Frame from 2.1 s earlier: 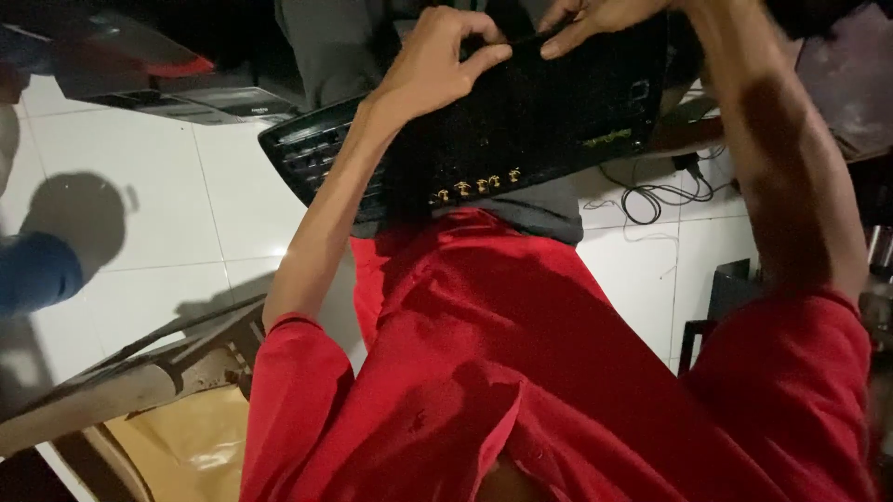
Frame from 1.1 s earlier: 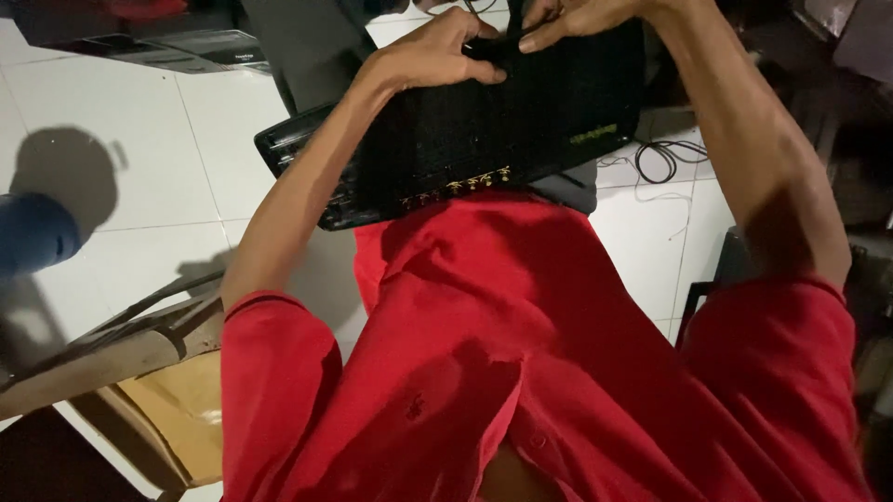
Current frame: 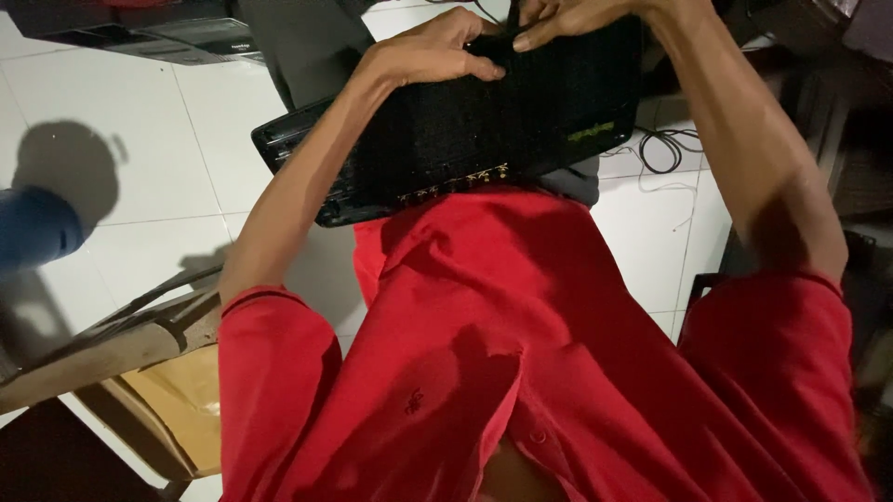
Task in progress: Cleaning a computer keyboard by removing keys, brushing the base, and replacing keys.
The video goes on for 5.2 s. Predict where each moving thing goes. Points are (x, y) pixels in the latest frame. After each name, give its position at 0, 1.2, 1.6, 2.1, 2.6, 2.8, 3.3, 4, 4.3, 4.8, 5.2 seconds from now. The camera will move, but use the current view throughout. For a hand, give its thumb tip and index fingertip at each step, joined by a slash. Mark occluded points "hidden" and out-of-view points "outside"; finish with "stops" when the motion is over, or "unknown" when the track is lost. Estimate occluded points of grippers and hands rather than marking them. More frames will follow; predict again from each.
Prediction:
left hand: (503, 73)/(503, 69) (502, 73)/(515, 52) (502, 71)/(519, 41) (501, 71)/(518, 41) (503, 71)/(510, 66) (503, 74)/(492, 74) (495, 55)/(475, 35) (484, 52)/(495, 59) (488, 56)/(495, 70) (482, 59)/(489, 71) outside
right hand: (517, 52)/(520, 45) (523, 62)/(516, 18) (523, 52)/(517, 18) (518, 53)/(515, 18) (520, 63)/(518, 21) (523, 58)/(518, 25) (524, 68)/(520, 21) (520, 66)/(521, 32) (527, 54)/(514, 23) (529, 49)/(516, 27) (530, 42)/(523, 32)

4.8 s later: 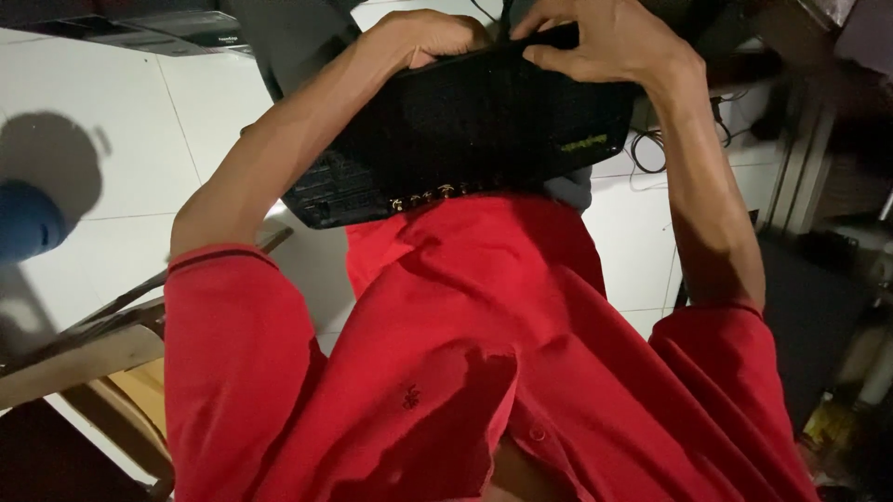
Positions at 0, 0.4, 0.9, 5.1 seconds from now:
black computer keyboard: (441, 134) (449, 132) (461, 135) (457, 140)
left hand: (480, 62)/(488, 74) outside outside outside
right hand: (530, 56)/(517, 34) (531, 51)/(524, 40) (540, 25)/(540, 8) outside

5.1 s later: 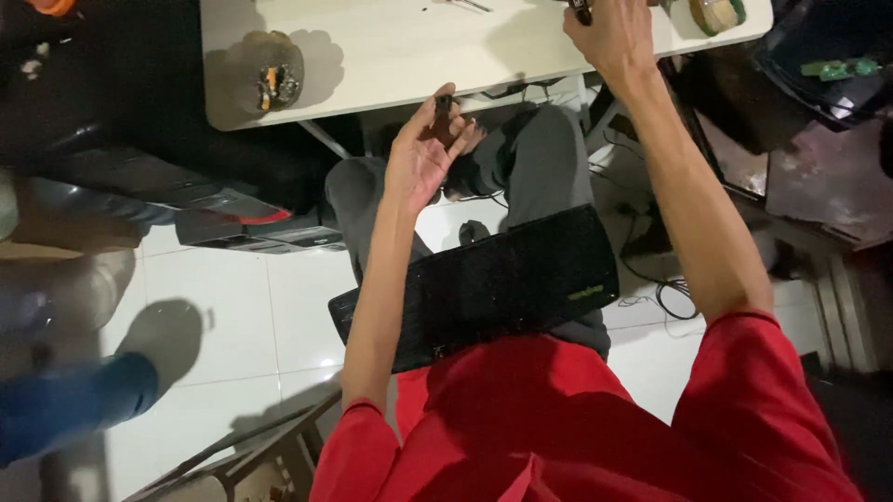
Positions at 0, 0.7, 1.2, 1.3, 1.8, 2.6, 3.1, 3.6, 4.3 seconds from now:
small black keycap: (444, 105) (452, 183) (463, 212) (464, 215) (472, 229) (470, 231) (465, 234) stops
black magnifying glass: (579, 8) (557, 136) (529, 221) (520, 236) (510, 283) (515, 289) (514, 289) (510, 291) (508, 294)
left hand: (432, 104)/(452, 89) (442, 180)/(459, 168) (455, 213)/(470, 194) (457, 217)/(475, 204) (463, 232)/(481, 218) (460, 238)/(470, 217) stops
right hand: (574, 6)/outside (576, 164)/(587, 143) (558, 242)/(567, 224) (548, 252)/(556, 233) (548, 302)/(560, 280) (554, 313)/(573, 283) (554, 310)/(571, 282) stops

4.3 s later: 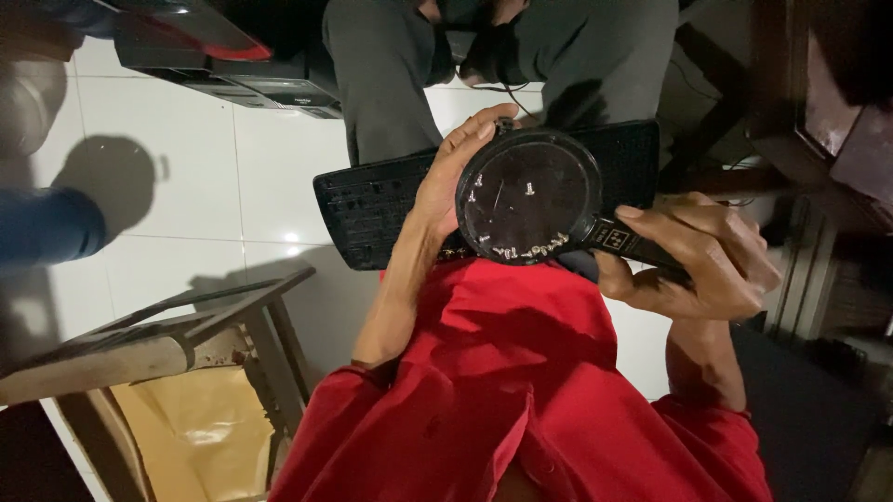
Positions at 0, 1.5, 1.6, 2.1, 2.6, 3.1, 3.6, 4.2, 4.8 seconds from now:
black magnifying glass: (557, 209) (557, 211) (557, 211) (559, 212) (559, 212) (561, 217) (561, 222) (555, 219) outside
left hand: (493, 127)/(516, 109) (487, 124)/(503, 114) (489, 125)/(503, 114) (491, 127)/(511, 108) (496, 137)/(514, 113) (494, 140)/(512, 117) (494, 149)/(512, 122) (496, 142)/(509, 110) (482, 122)/(494, 100)
right hand: (608, 245)/(634, 212) (606, 253)/(634, 216) (609, 255)/(634, 216) (606, 257)/(636, 218) (606, 265)/(635, 219) (614, 254)/(639, 222) (606, 274)/(639, 228) (602, 260)/(633, 221) (690, 12)/outside

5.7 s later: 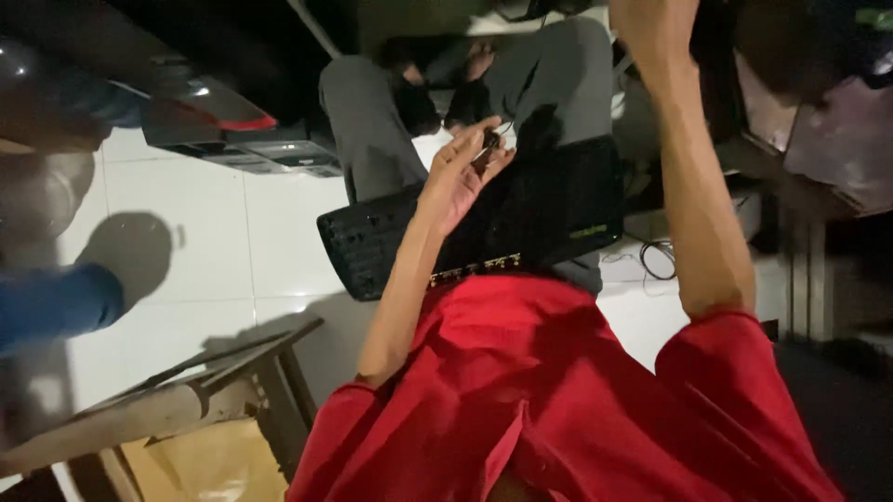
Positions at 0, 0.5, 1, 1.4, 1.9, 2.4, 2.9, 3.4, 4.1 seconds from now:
small black keycap: (490, 139) (506, 127) hidden hidden hidden hidden hidden hidden hidden
left hand: (480, 137)/(498, 122) (492, 122)/(502, 110) (478, 134)/(485, 150) (482, 178)/(461, 188) (492, 183)/(488, 184) (512, 175)/(514, 174) (497, 177)/(502, 167) (497, 186)/(497, 152) (501, 182)/(509, 159)

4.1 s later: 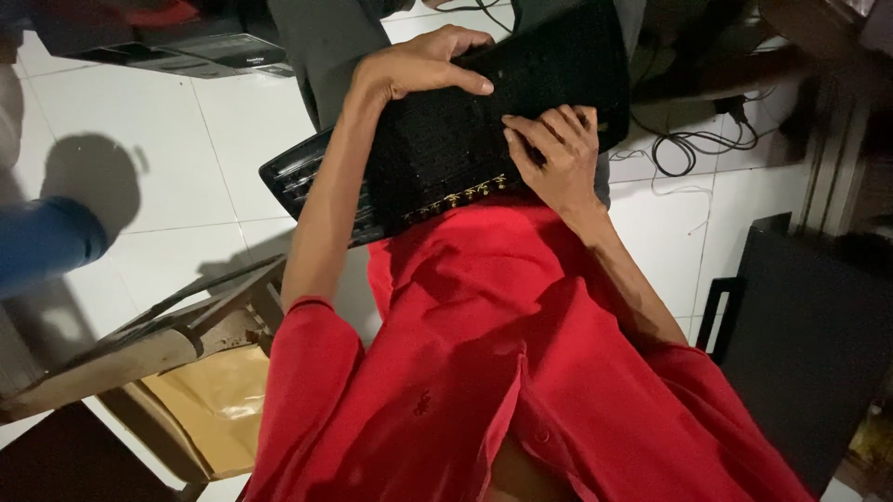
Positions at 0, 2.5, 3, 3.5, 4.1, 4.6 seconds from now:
black computer keyboard: (453, 128) (439, 148) (434, 152) (434, 152) (426, 143) (425, 139)
black magnifying glass: hidden hidden hidden outside (507, 119) (515, 119)
left hand: (489, 90)/(500, 55) (493, 73)/(491, 67) (473, 67)/(475, 49) (436, 122)/(439, 112) (463, 148)/(443, 118) (455, 138)/(445, 112)
right hand: (511, 123)/(508, 119) outside unknown

